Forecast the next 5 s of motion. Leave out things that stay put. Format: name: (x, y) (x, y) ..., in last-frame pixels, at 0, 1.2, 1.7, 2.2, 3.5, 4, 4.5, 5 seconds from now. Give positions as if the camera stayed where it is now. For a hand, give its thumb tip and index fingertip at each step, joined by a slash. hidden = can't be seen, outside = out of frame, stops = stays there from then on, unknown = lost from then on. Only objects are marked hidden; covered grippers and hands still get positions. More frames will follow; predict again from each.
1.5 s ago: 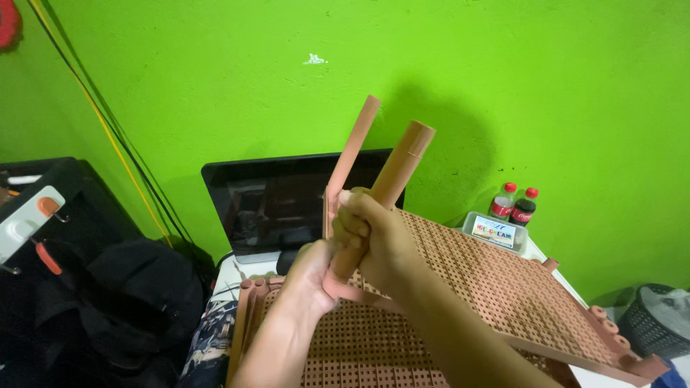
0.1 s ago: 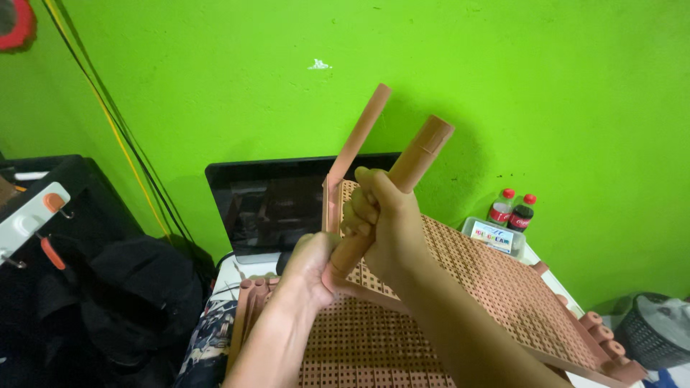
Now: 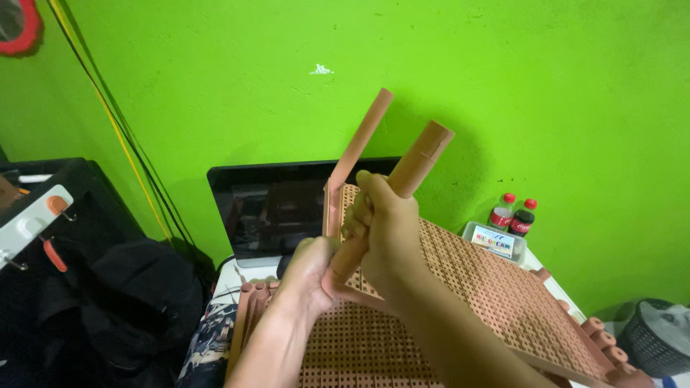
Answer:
pink perforated plastic shelf: (474, 289) (442, 322) (441, 337) (458, 291) stops
pink plastic tube: (390, 202) (286, 300) (276, 353) (284, 366) hidden hidden hidden hidden
left hand: (350, 241)/(364, 236) (296, 309)/(303, 300) (275, 324)/(266, 300) (308, 269)/(301, 288) outside outside outside outside
right hand: (360, 174)/(375, 201) (276, 336)/(272, 312) (265, 386)/(262, 362) (342, 368)/(339, 353) outside outside outside outside

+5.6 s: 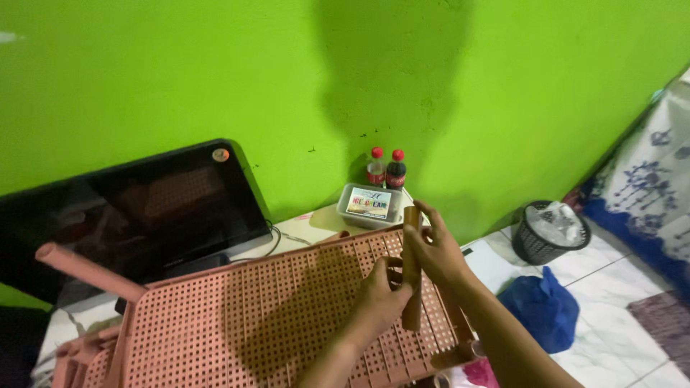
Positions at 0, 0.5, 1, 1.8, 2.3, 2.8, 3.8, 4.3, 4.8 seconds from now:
pink perforated plastic shelf: (286, 321) (286, 321) (290, 290) (294, 288) (301, 321) (302, 316) (270, 338) (285, 331) (303, 320)
pink plastic tube: (412, 267) (435, 240) (436, 241) (425, 219) (425, 192) (428, 192) (418, 193) (412, 186) (419, 167)
left hand: (411, 281)/(402, 267) (401, 222)/(397, 206) (403, 216)/(411, 209) (431, 213)/(427, 206) (431, 220)/(424, 216) (441, 251)/(425, 236) (423, 256)/(397, 230) (429, 242)/(405, 229) (432, 235)/(413, 216)
right hand: (408, 228)/(417, 203) (431, 196)/(432, 199) (425, 199)/(421, 212) (429, 227)/(424, 221) (426, 216)/(416, 194) (426, 218)/(417, 207) (416, 225)/(406, 216) (422, 212)/(416, 208) (432, 200)/(421, 197)

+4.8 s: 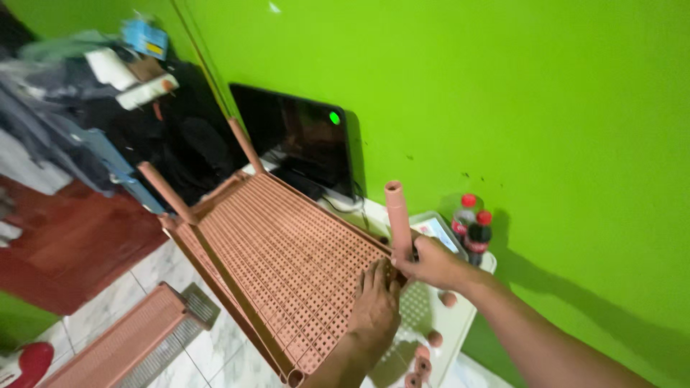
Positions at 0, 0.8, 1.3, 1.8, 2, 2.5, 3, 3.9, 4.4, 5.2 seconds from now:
pink plastic tube: (399, 223) (400, 224) (415, 249) (409, 256) stops
left hand: (390, 297)/(392, 268) (392, 306)/(403, 281) (397, 312)/(407, 293) (395, 319)/(403, 295) (395, 318)/(403, 294) (396, 319)/(404, 296) (397, 319)/(403, 297) (399, 312)/(402, 296) (389, 316)/(406, 295) (393, 320)/(404, 299)
right hand: (393, 262)/(394, 253) (400, 271)/(411, 259) (409, 284)/(405, 267) (404, 285)/(409, 270) (404, 287)/(412, 277) (395, 291)/(411, 264) (401, 285)/(418, 266) (395, 277)/(418, 265) (407, 284)/(398, 268) (413, 290)/(412, 277)

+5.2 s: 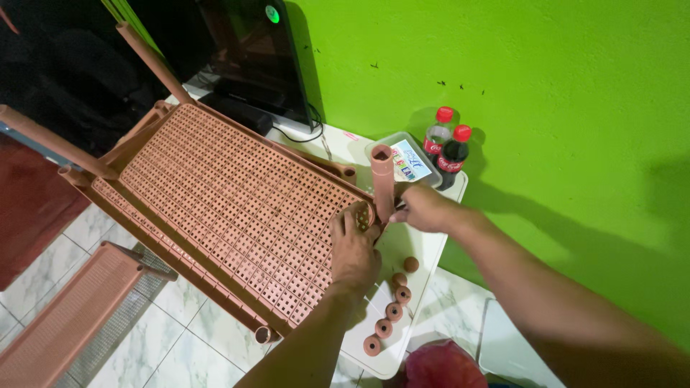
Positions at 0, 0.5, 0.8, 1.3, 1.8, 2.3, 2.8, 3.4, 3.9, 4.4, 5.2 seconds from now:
right hand: (389, 219)/(386, 204) (385, 217)/(370, 200) (382, 216)/(380, 209) (380, 213)/(370, 184) (367, 206)/(394, 191) (382, 215)/(373, 197) (374, 216)/(384, 189) (369, 212)/(394, 193) (380, 213)/(376, 196) (371, 211)/(388, 190) (376, 216)/(394, 186)

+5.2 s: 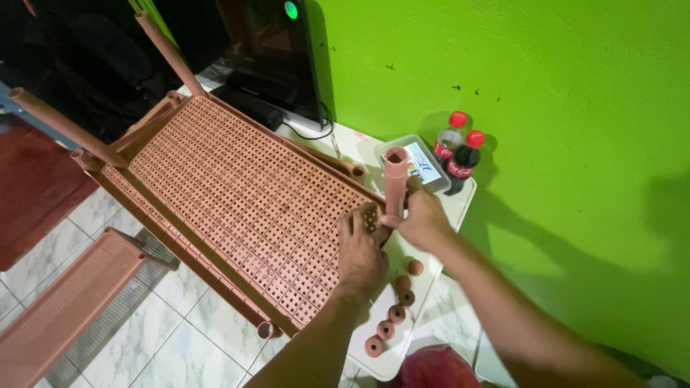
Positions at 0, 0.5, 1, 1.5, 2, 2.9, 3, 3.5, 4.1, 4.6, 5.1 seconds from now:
right hand: (383, 220)/(402, 192) (384, 215)/(401, 192) (392, 219)/(380, 201) (388, 211)/(398, 196) (384, 220)/(380, 183) (386, 215)/(387, 192) (394, 215)/(379, 194) (379, 210)/(406, 195) (387, 215)/(386, 192) (387, 218)/(378, 187) (379, 210)/(401, 189)

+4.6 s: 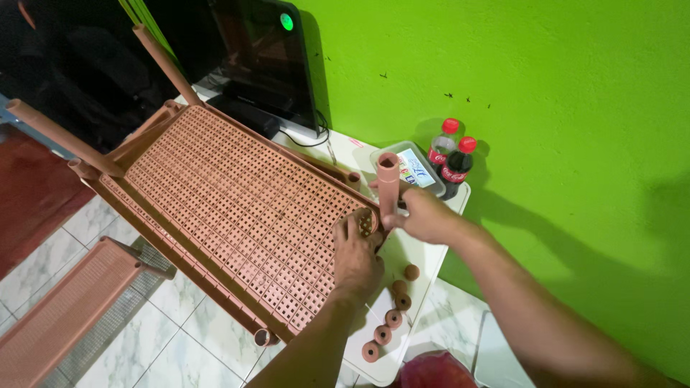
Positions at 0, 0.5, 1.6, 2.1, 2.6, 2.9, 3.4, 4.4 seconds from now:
right hand: (382, 222)/(373, 192) (375, 215)/(396, 193) (383, 214)/(394, 194) (387, 212)/(379, 194) (378, 215)/(399, 187) (391, 212)/(382, 191) (383, 213)/(376, 185) (384, 217)/(376, 189)

